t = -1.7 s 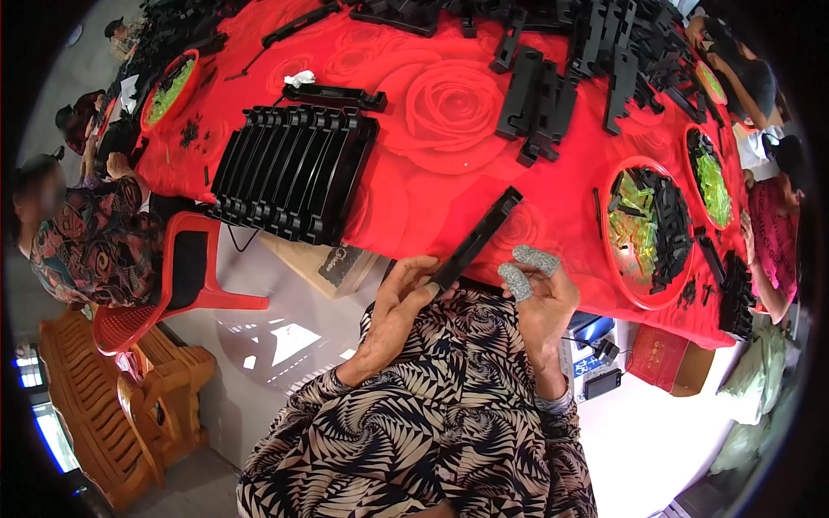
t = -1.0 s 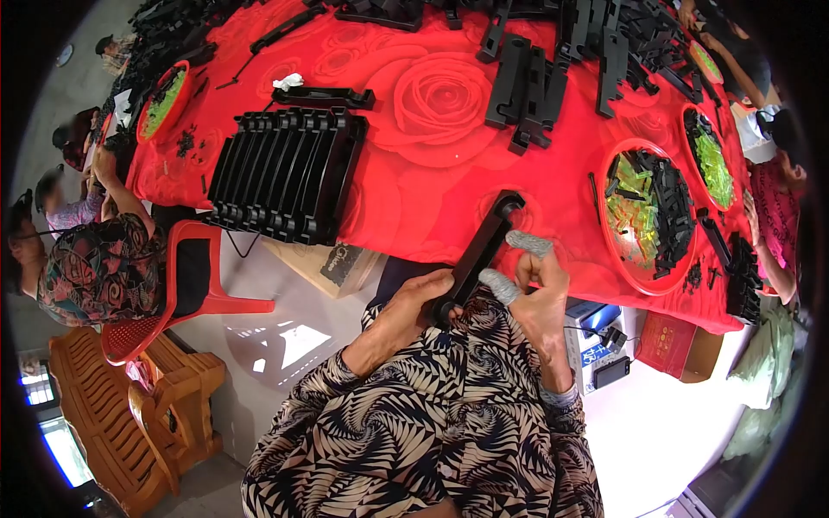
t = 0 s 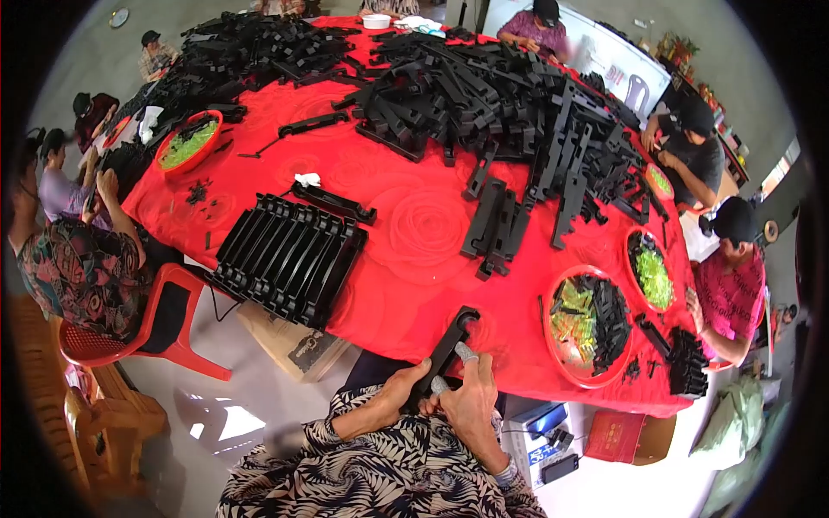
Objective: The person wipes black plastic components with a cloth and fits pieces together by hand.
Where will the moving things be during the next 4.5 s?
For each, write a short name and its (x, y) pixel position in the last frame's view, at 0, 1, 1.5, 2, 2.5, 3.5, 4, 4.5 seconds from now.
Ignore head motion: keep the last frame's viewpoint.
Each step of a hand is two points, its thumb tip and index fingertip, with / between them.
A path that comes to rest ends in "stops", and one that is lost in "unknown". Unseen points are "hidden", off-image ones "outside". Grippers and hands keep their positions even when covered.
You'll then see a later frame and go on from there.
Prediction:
right hand: (446, 385)/(463, 349) (435, 380)/(452, 380) (434, 381)/(452, 377) (433, 377)/(452, 370) (436, 381)/(453, 366) (440, 386)/(449, 373) (438, 383)/(455, 345) (444, 389)/(458, 369)

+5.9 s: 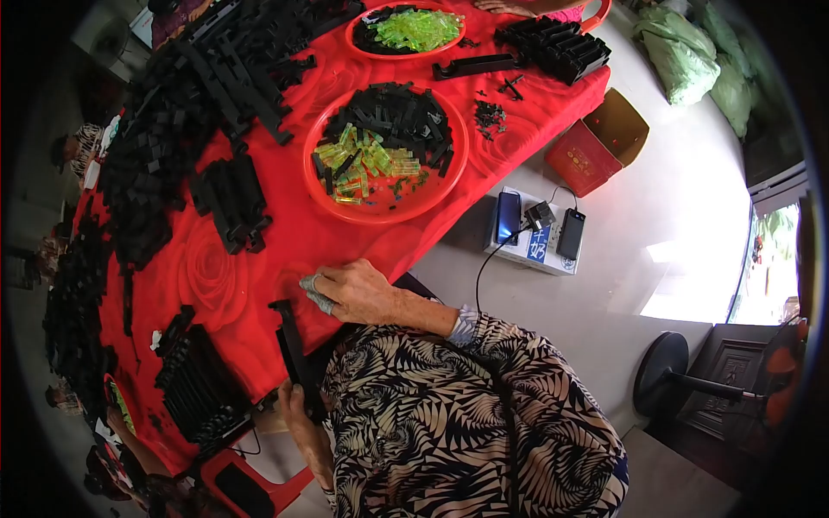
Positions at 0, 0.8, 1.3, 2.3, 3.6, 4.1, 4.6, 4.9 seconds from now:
long black plastic bracket: (295, 359) (294, 354) (290, 356) (176, 409) (171, 419) stops
left hand: (297, 388)/(296, 377) (302, 392)/(291, 383) (300, 393)/(286, 387) (193, 438)/(185, 438) (181, 436)/(174, 438) (181, 435)/(175, 437) (232, 338)/(225, 332) (253, 241)/(214, 241)

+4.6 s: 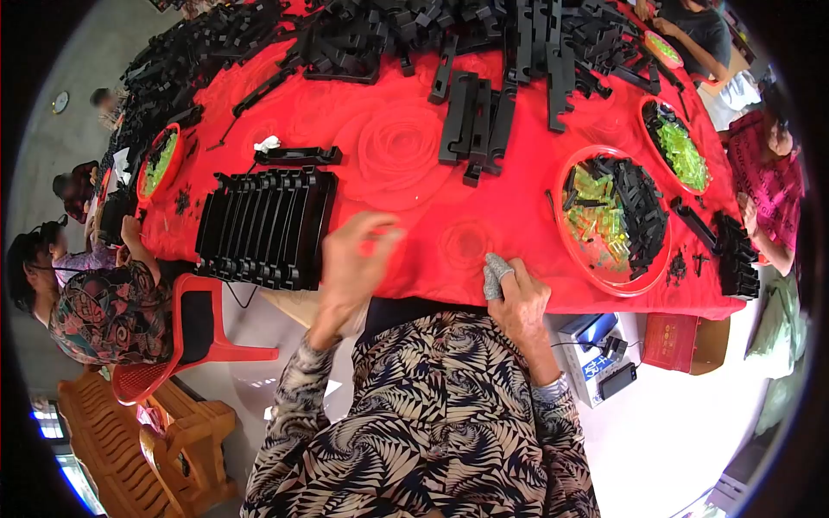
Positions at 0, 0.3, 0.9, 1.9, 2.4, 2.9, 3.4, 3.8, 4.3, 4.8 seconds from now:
long black plastic bracket: (488, 127) (488, 127) (490, 120) (457, 232) (437, 252) (435, 249) (434, 260) (436, 265) (429, 287) (433, 295)
small translucent green insert: hidden hidden hidden hidden hidden hidden hidden (590, 238) (545, 266) (427, 303)
left hand: (395, 233)/(392, 220) (492, 181)/(456, 141) (494, 187)/(502, 167) (429, 320)/(429, 307) (418, 326)/(415, 311) (418, 327)/(413, 308) (407, 318)/(405, 313) (412, 307)/(428, 303) (400, 307)/(417, 302) (404, 312)/(423, 302)
right hand: (491, 275)/(495, 261) (492, 278)/(493, 258) (491, 276)/(494, 259) (489, 275)/(495, 267) (561, 266)/(569, 246) (610, 243)/(611, 225) (601, 237)/(604, 227) (598, 242)/(597, 225) (558, 259)/(563, 247) (433, 295)/(435, 280)

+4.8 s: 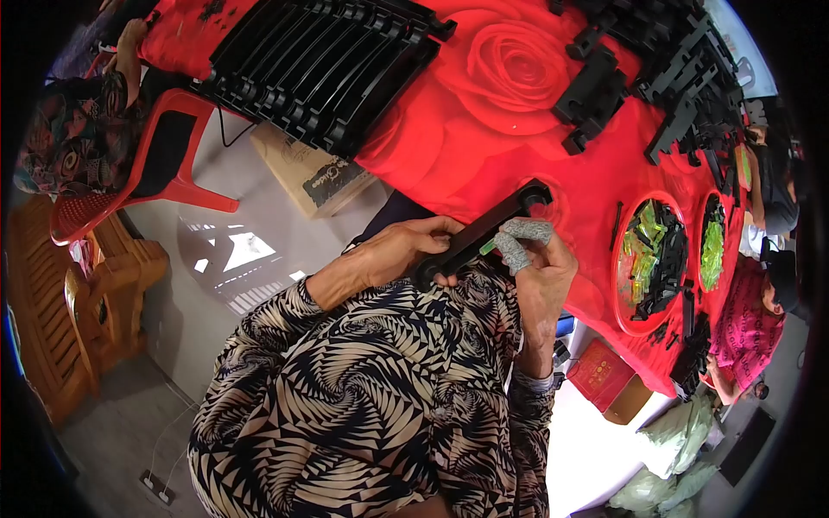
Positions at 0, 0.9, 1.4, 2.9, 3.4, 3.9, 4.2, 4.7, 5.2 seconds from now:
long black plastic bracket: (481, 234) (478, 232) (478, 232) (485, 229) (492, 222) (488, 223) (489, 228) (469, 244) (464, 241)
left hand: (451, 241)/(469, 237) (457, 230)/(470, 238) (463, 253)/(471, 243) (467, 257)/(472, 244) (469, 250)/(466, 235) (464, 259)/(457, 233) (468, 247)/(463, 232) (444, 253)/(439, 240) (439, 251)/(443, 235)
right hand: (498, 242)/(510, 228) (488, 239)/(497, 226) (490, 238)/(499, 224) (492, 238)/(497, 228) (469, 260)/(483, 234) (450, 263)/(466, 236) (463, 267)/(498, 226) (494, 264)/(499, 232) (490, 252)/(493, 236)

